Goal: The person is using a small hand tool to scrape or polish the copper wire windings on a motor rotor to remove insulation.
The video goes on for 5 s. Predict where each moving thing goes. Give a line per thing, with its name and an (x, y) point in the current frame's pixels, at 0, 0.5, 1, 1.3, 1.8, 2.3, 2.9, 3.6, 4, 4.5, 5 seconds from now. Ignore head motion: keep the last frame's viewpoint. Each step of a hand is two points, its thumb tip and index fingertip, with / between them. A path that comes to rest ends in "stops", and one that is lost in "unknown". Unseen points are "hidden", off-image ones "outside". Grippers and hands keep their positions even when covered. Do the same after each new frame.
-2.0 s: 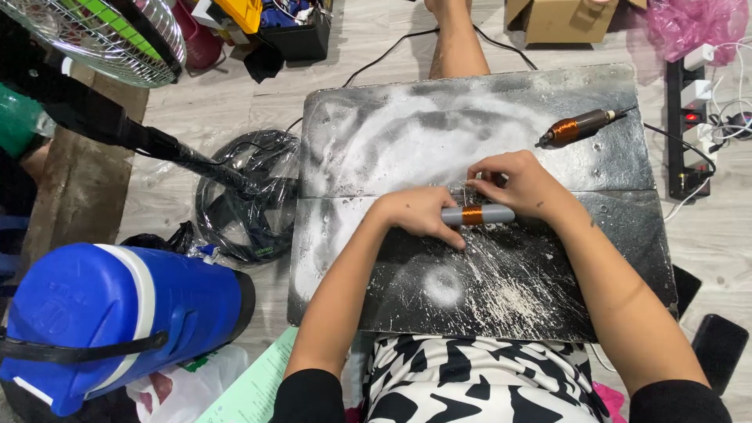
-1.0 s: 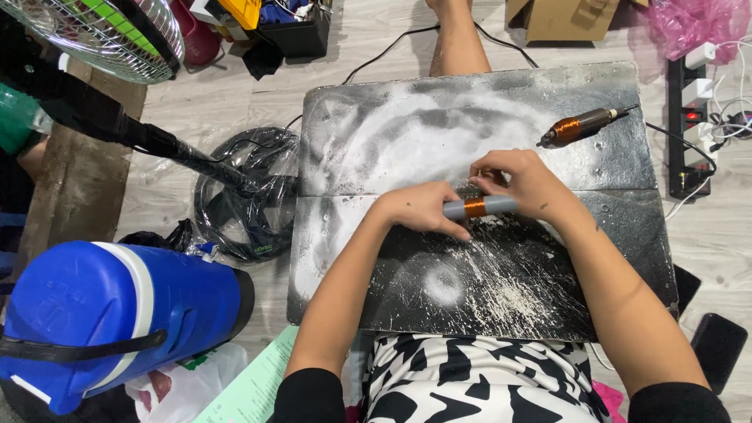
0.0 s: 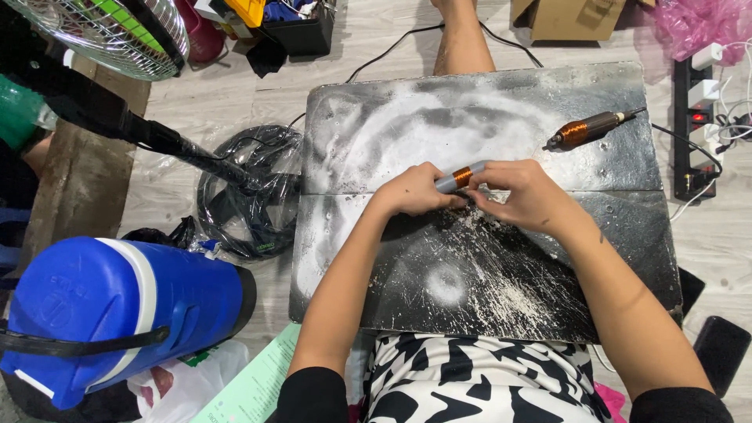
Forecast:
grey tube wound with copper wire: (462, 177) (454, 163) (459, 173) (471, 204) (479, 208) (465, 162) (459, 148) (406, 118) (362, 108) (409, 148) (449, 169)
left hand: (460, 201)/(440, 205) (454, 189)/(434, 197) (458, 202)/(439, 207) (464, 231)/(445, 229) (469, 232)/(448, 230) (475, 187)/(453, 192) (472, 163)/(456, 179) (420, 126)/(413, 145) (377, 113)/(374, 131) (423, 162)/(412, 162) (455, 187)/(442, 193)
right hand: (472, 192)/(466, 189) (470, 193)/(470, 193) (473, 183)/(474, 186) (479, 184)/(469, 178) (482, 176)/(483, 174) (483, 185)/(476, 180) (573, 122)/(555, 111) (593, 131)/(583, 105) (584, 135)/(580, 109) (513, 150)/(514, 134) (463, 185)/(463, 186)

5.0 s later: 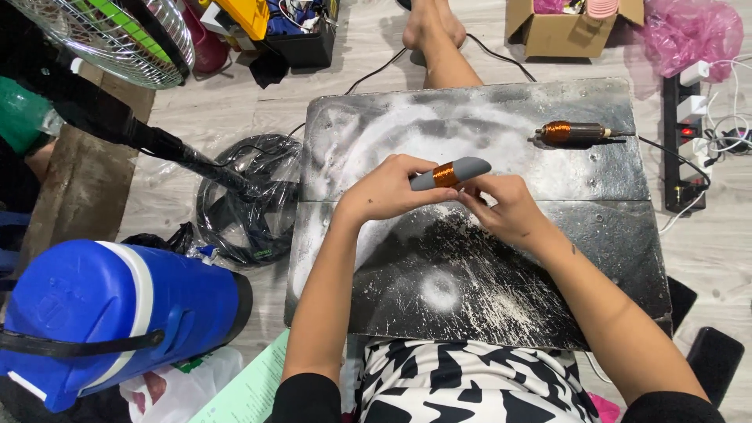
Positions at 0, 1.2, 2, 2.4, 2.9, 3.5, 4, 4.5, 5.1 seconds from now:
grey tube wound with copper wire: (444, 175) (442, 177) (446, 198) (437, 179) (459, 215) (441, 185) (462, 214) (440, 181) (445, 183)
left hand: (450, 193)/(438, 199) (444, 199)/(426, 202) (451, 215)/(427, 218) (444, 210)/(427, 208) (454, 244)/(434, 234) (445, 214)/(428, 214) (460, 239)/(439, 233) (443, 206)/(423, 210) (441, 206)/(433, 197)
right hand: (458, 191)/(458, 192) (466, 193)/(462, 193) (458, 195)/(455, 189) (460, 197)/(453, 196) (467, 185)/(466, 180) (460, 195)/(460, 196) (469, 181)/(470, 178) (460, 194)/(454, 185) (468, 191)/(464, 191)

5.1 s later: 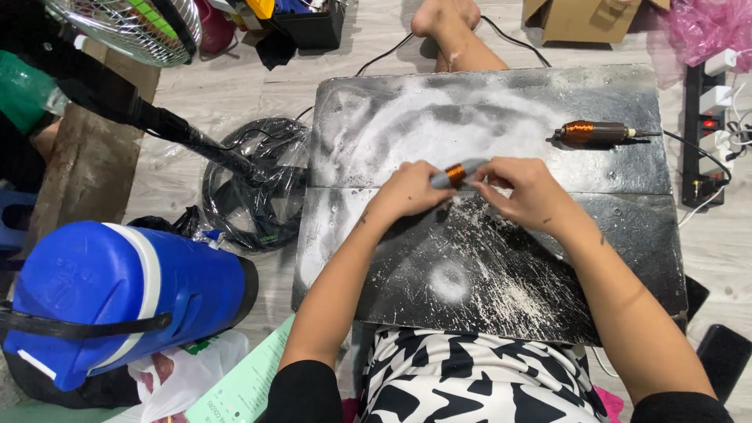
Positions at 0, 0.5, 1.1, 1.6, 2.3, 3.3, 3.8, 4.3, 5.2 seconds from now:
grey tube wound with copper wire: (455, 174) (465, 214) (462, 179) (463, 193) (465, 165) (394, 125) (262, 109) (320, 119) (452, 172)
motor rotor with copper windings: (595, 134) (595, 134) (595, 134) (595, 134) (595, 134) (603, 157) (606, 128) (593, 126) (591, 136)
left hand: (451, 198)/(442, 188) (453, 233)/(451, 226) (463, 196)/(454, 197) (459, 212)/(447, 212) (486, 173)/(448, 198) (408, 123)/(399, 154) (262, 98)/(287, 133) (323, 119)/(343, 133) (465, 184)/(435, 178)
right hand: (480, 182)/(476, 182) (484, 178)/(480, 173) (481, 187)/(474, 183) (484, 192)/(480, 190) (490, 175)/(485, 170) (618, 176)/(592, 138) (608, 141)/(612, 119) (589, 134)/(594, 117) (480, 190)/(470, 180)

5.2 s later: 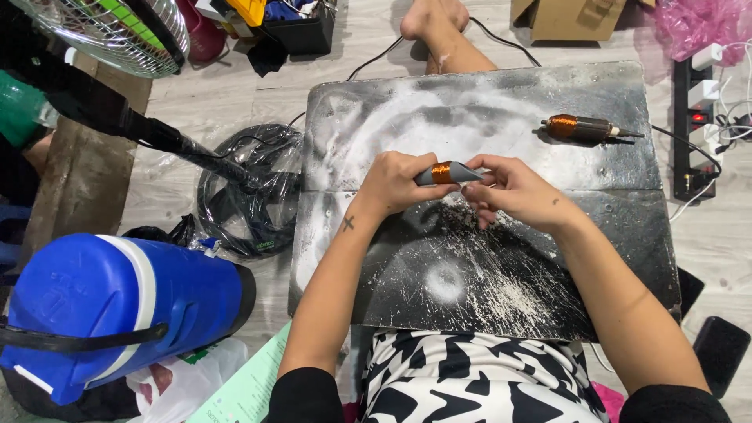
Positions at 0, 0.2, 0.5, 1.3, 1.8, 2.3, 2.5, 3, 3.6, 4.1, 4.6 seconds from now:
grey tube wound with copper wire: (442, 173) (448, 181) (458, 195) (450, 169) (449, 170) (468, 206) (468, 202) (441, 165) (444, 173) (444, 172) (456, 201)
left hand: (455, 184)/(425, 179) (459, 196)/(431, 185) (464, 211)/(439, 197) (458, 187)/(430, 181) (457, 189)/(425, 190) (461, 221)/(449, 212) (464, 220)/(447, 207) (450, 188)/(426, 188) (447, 192)/(427, 199) (448, 191)/(430, 197) (458, 220)/(440, 222)
right hand: (469, 189)/(459, 180) (463, 191)/(462, 195) (475, 182)/(472, 185) (462, 186)/(459, 181) (464, 178)/(465, 181) (476, 174)/(476, 168) (472, 176)/(471, 172) (458, 189)/(457, 185) (463, 185)/(458, 181) stops

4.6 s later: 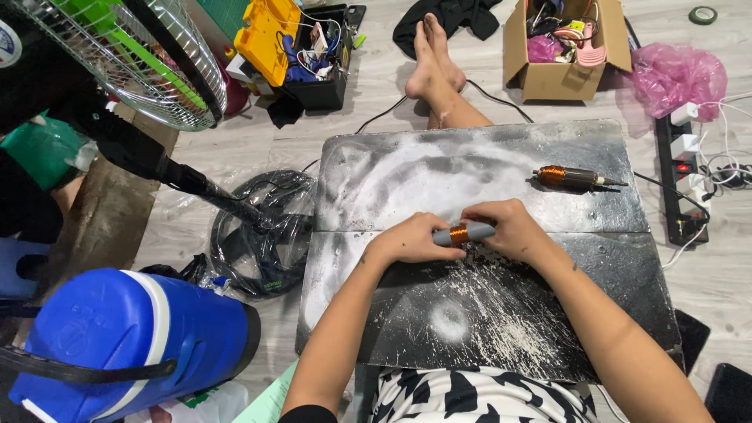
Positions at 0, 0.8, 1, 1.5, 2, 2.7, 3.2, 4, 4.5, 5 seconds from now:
grey tube wound with copper wire: (458, 235) (444, 204) (440, 202) (451, 214) (461, 236) (450, 221) (442, 207) (449, 224) (463, 248) (453, 217)
left hand: (460, 253)/(443, 254) (452, 227)/(433, 230) (448, 230)/(426, 230) (459, 240)/(436, 240) (459, 262)/(436, 256) (457, 245)/(432, 249) (448, 237)/(427, 236) (451, 255)/(431, 250) (456, 277)/(436, 268) (456, 244)/(436, 243)
right hand: (467, 225)/(461, 216) (462, 231)/(458, 228) (464, 226)/(458, 223) (460, 223)/(458, 218) (467, 222)/(465, 215) (461, 228)/(455, 223) (455, 226)/(453, 225) (452, 222)/(453, 225) (466, 215)/(464, 213) (461, 227)/(455, 221)

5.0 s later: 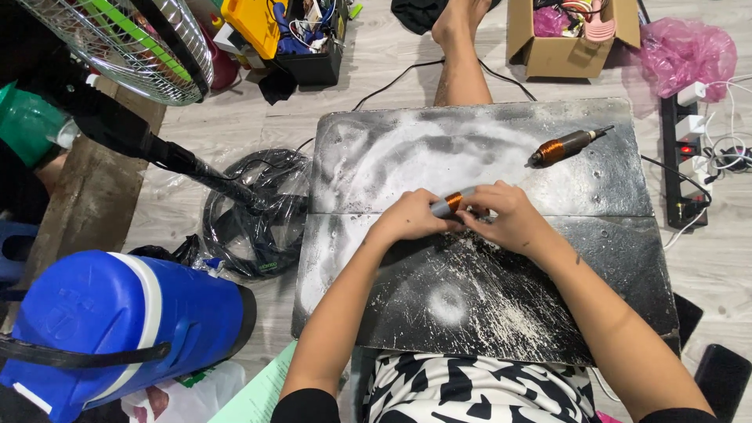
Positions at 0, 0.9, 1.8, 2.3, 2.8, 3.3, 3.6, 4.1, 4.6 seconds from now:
grey tube wound with copper wire: (454, 202) (457, 217) (450, 188) (406, 159) (299, 133) (310, 146) (399, 173) (440, 193) (470, 224)
motor rotor with copper windings: (565, 147) (565, 147) (565, 147) (564, 149) (577, 145) (577, 148) (584, 151) stops
left hand: (456, 231)/(436, 230) (460, 243)/(440, 240) (464, 195)/(434, 220) (416, 165)/(406, 185) (309, 126)/(320, 151) (325, 151)/(331, 157) (428, 182)/(401, 188) (452, 203)/(426, 203) (472, 239)/(447, 225)
right hand: (462, 213)/(456, 207) (462, 208)/(460, 204) (468, 211)/(464, 206) (570, 168)/(556, 137) (580, 156)/(577, 135) (574, 156)/(575, 125) (492, 190)/(485, 167) (462, 214)/(442, 202) (481, 204)/(480, 200)

